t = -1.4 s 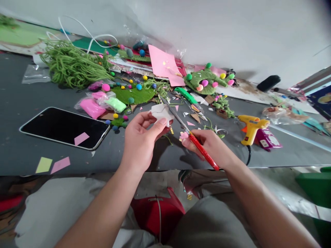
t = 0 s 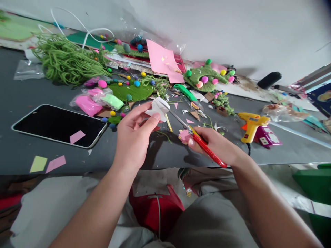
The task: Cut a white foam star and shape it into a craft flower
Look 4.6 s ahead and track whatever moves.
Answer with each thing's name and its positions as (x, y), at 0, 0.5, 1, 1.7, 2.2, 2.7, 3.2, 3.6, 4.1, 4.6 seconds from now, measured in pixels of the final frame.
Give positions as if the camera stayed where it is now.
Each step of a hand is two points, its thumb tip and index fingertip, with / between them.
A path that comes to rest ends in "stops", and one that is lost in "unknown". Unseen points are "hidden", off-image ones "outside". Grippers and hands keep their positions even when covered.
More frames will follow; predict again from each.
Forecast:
left hand: (162, 114)/(156, 103) (164, 115)/(159, 104) (165, 115)/(159, 104) (164, 116)/(156, 106) (164, 117)/(158, 106) (160, 114)/(155, 102) (155, 111)/(149, 101) stops
right hand: (184, 145)/(194, 145) (184, 144)/(193, 145) (183, 145)/(195, 146) (182, 145)/(193, 146) (182, 147)/(199, 146) (184, 143)/(203, 143) (189, 150)/(205, 147) (188, 152)/(203, 148) (187, 150)/(204, 149) (186, 148)/(206, 148)

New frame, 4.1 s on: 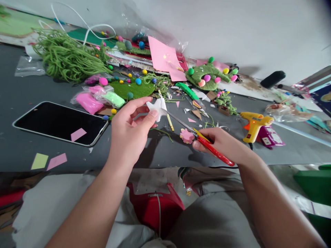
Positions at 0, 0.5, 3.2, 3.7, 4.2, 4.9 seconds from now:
white foam star: (157, 110) (156, 109) (165, 124) (164, 124) (159, 115) (163, 111)
left hand: (160, 110)/(154, 99) (159, 110)/(152, 99) (168, 123)/(168, 116) (168, 123)/(167, 116) (161, 116)/(157, 106) (168, 115)/(162, 111)

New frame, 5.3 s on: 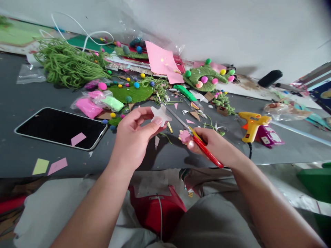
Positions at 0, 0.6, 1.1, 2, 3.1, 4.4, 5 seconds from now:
white foam star: (161, 115) (164, 116) (164, 116) (158, 114) (156, 115) (179, 130) (181, 133)
scissors with red and yellow handles: (191, 133) (192, 133) (195, 133) (196, 134) (200, 136) (209, 111) (209, 110)
left hand: (165, 118)/(160, 114) (168, 119)/(162, 116) (167, 119)/(162, 114) (161, 118)/(155, 105) (160, 116)/(153, 106) (181, 131)/(176, 122) (183, 134)/(182, 124)
right hand: (183, 148)/(196, 146) (184, 148)/(195, 148) (184, 146)/(206, 145) (186, 147)/(208, 146) (191, 152)/(213, 146) (185, 129)/(197, 129) (188, 130)/(198, 129)

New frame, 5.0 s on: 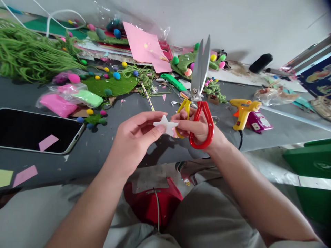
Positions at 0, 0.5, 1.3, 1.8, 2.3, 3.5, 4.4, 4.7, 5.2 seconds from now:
white foam star: (167, 126) (164, 126) (175, 113) (168, 116) (153, 113) (140, 112) (154, 119) (162, 125) (163, 131)
scissors with red and yellow handles: (195, 98) (204, 96) (219, 92) (211, 98) (199, 98) (191, 126) (195, 97) (191, 99) (185, 103)
left hand: (168, 127)/(166, 116) (169, 128)/(162, 114) (145, 119)/(137, 89) (171, 126)/(168, 120) (155, 113)/(152, 110) (140, 110)/(139, 105) (154, 118)/(154, 112) (163, 125)/(162, 120) (165, 129)/(164, 124)
right hand: (174, 123)/(185, 120) (174, 120)/(189, 120) (185, 108)/(199, 111) (177, 114)/(191, 117) (177, 117)/(193, 122) (185, 140)/(206, 134) (174, 118)/(185, 124) (169, 125)/(182, 123) (168, 133)/(180, 128)

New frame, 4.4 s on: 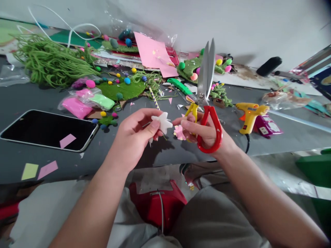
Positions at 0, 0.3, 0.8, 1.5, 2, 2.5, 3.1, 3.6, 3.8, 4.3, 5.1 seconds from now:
white foam star: (163, 122) (169, 127) (170, 133) (165, 129) (163, 120) (151, 109) (149, 109) (149, 109) (148, 109) (149, 112) (149, 113)
scissors with red and yellow handles: (202, 102) (198, 103) (191, 107) (205, 97) (205, 99) (183, 124) (182, 125) (183, 123) (187, 122) (186, 125) (188, 125)
left hand: (162, 121)/(162, 115) (171, 127)/(169, 123) (172, 131)/(171, 127) (167, 127)/(166, 120) (163, 122)/(158, 115) (152, 113)/(144, 108) (151, 113)/(144, 107) (151, 112)/(143, 107) (149, 111)/(141, 106) (151, 114)/(144, 107) (150, 114)/(144, 107)
right hand: (181, 121)/(191, 127) (177, 127)/(188, 126) (175, 135)/(186, 131) (184, 120)/(196, 118) (184, 113)/(194, 122) (170, 138)/(189, 136) (172, 139)/(190, 138) (172, 136)/(195, 137) (175, 136)/(195, 135) (176, 140)/(195, 138) (179, 141)/(200, 137)

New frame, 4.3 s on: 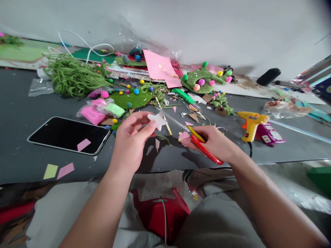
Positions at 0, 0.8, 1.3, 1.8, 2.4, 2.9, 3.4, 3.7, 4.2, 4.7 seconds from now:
white foam star: (158, 121) (157, 121) (157, 120) (161, 123) (173, 128) (162, 125) (146, 127) (151, 128) (152, 118) (156, 129)
scissors with red and yellow handles: (190, 132) (192, 132) (193, 130) (195, 120) (201, 111) (197, 104) (195, 105) (184, 107) (204, 103) (216, 107)
left hand: (159, 122)/(153, 116) (158, 122)/(153, 116) (158, 121)/(153, 115) (163, 125)/(159, 114) (175, 134)/(169, 121) (163, 133)/(157, 117) (146, 134)/(142, 120) (149, 136)/(146, 121) (151, 125)/(150, 113) (153, 134)/(155, 124)
right hand: (181, 146)/(199, 144) (184, 147)/(203, 144) (183, 141)/(204, 141) (183, 131)/(194, 137) (176, 128)/(183, 129) (179, 118)/(187, 120) (187, 109)/(192, 107) (180, 110)/(182, 104) (196, 108)/(200, 104) (208, 109)/(211, 107)

